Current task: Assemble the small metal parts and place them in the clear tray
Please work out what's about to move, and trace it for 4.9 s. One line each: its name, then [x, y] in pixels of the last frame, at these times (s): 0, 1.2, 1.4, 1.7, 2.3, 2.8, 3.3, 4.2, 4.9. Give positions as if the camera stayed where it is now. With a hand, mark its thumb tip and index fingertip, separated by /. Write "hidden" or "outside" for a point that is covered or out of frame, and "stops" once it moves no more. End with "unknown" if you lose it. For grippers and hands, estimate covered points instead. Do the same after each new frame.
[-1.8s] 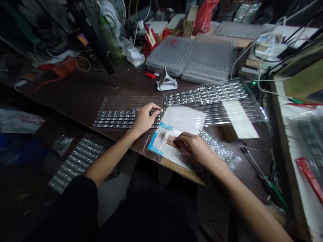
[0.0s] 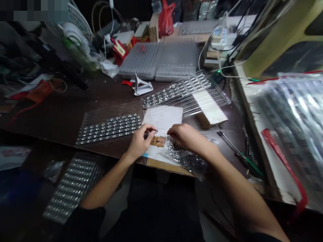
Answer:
small shiny metal part: [155, 131] [150, 138] [157, 137] [161, 139] [163, 138] [162, 139] [162, 139] [137, 112] [136, 112]
left hand: [154, 130]/[156, 129] [149, 140]/[150, 137] [157, 138]/[157, 137] [161, 140]/[161, 140] [161, 140]/[160, 140] [161, 140]/[160, 141] [161, 139]/[159, 140] [135, 114]/[138, 113] [136, 112]/[136, 113]
right hand: [172, 136]/[168, 136] [159, 143]/[156, 142] [167, 144]/[167, 141] [172, 145]/[171, 146] [168, 136]/[166, 137] [168, 137]/[165, 139] [170, 136]/[168, 137] [161, 140]/[158, 142] [159, 142]/[156, 142]

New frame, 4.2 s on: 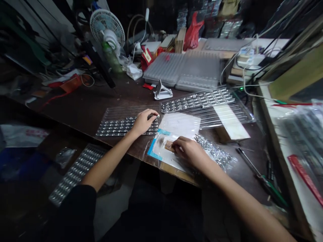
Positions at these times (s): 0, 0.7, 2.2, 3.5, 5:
left hand: [155, 117]/[158, 117] [154, 115]/[154, 117] [196, 109]/[194, 108] [172, 147]/[173, 146] [176, 147]/[176, 146]
right hand: [177, 147]/[173, 148] [175, 149]/[171, 148] [189, 149]/[183, 149] [181, 141]/[181, 142] [186, 155]/[186, 155]

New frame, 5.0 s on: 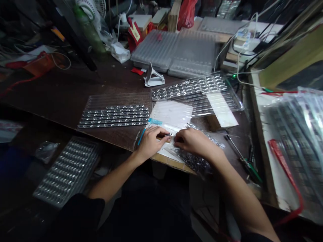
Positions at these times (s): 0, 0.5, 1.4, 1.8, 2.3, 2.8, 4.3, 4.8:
small shiny metal part: [171, 134] [171, 133] [171, 135] [171, 134] [170, 133] [148, 104] hidden hidden
left hand: [168, 135]/[168, 134] [167, 135]/[167, 134] [169, 137]/[168, 136] [169, 136]/[168, 135] [167, 135]/[167, 136] [145, 106]/[150, 103] [147, 99]/[150, 98] [208, 90]/[206, 90]
right hand: [177, 143]/[178, 142] [178, 131]/[175, 132] [177, 132]/[172, 134] [176, 133]/[171, 134] [178, 132]/[174, 133] [167, 136]/[163, 138] [184, 142]/[180, 143] [180, 132]/[173, 132]

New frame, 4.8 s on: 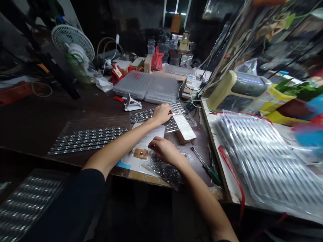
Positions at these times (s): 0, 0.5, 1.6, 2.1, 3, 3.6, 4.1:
small shiny metal part: hidden [135, 143] [136, 151] [146, 151] [123, 124] hidden hidden
left hand: [172, 114]/[171, 113] [136, 143]/[138, 142] [133, 152]/[135, 150] [145, 152]/[145, 151] [122, 126]/[125, 124] [126, 125]/[126, 126] unknown
right hand: [152, 148]/[148, 148] [151, 149]/[146, 149] [140, 154]/[139, 154] [155, 157]/[154, 159] [142, 149]/[139, 153] [142, 156]/[141, 158] [144, 152]/[142, 149]

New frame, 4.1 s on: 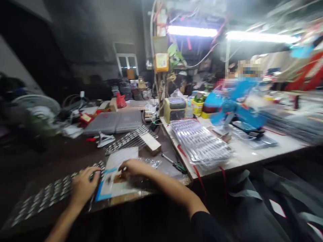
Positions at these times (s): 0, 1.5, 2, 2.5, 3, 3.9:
right hand: [123, 174]/[120, 173] [137, 173]/[134, 176] [135, 169]/[128, 171] [126, 171]/[122, 174] [126, 173]/[122, 175] [122, 176]/[120, 176]

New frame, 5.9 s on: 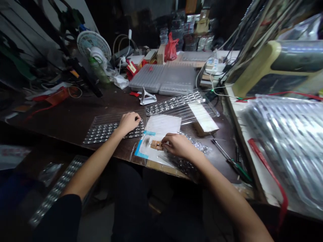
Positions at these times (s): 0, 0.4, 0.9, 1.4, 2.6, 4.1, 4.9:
small shiny metal part: hidden hidden hidden [155, 141] [157, 145] [154, 140] [162, 144]
left hand: [139, 119]/[139, 120] [162, 109]/[164, 109] [202, 101]/[201, 100] [153, 140]/[154, 139] [155, 144]/[157, 143] [153, 141]/[154, 139] [160, 144]/[160, 144]
right hand: [164, 145]/[162, 144] [174, 148]/[172, 150] [173, 140]/[165, 141] [165, 137]/[162, 138] [168, 135]/[168, 136] [162, 146]/[160, 144] [168, 149]/[166, 151]

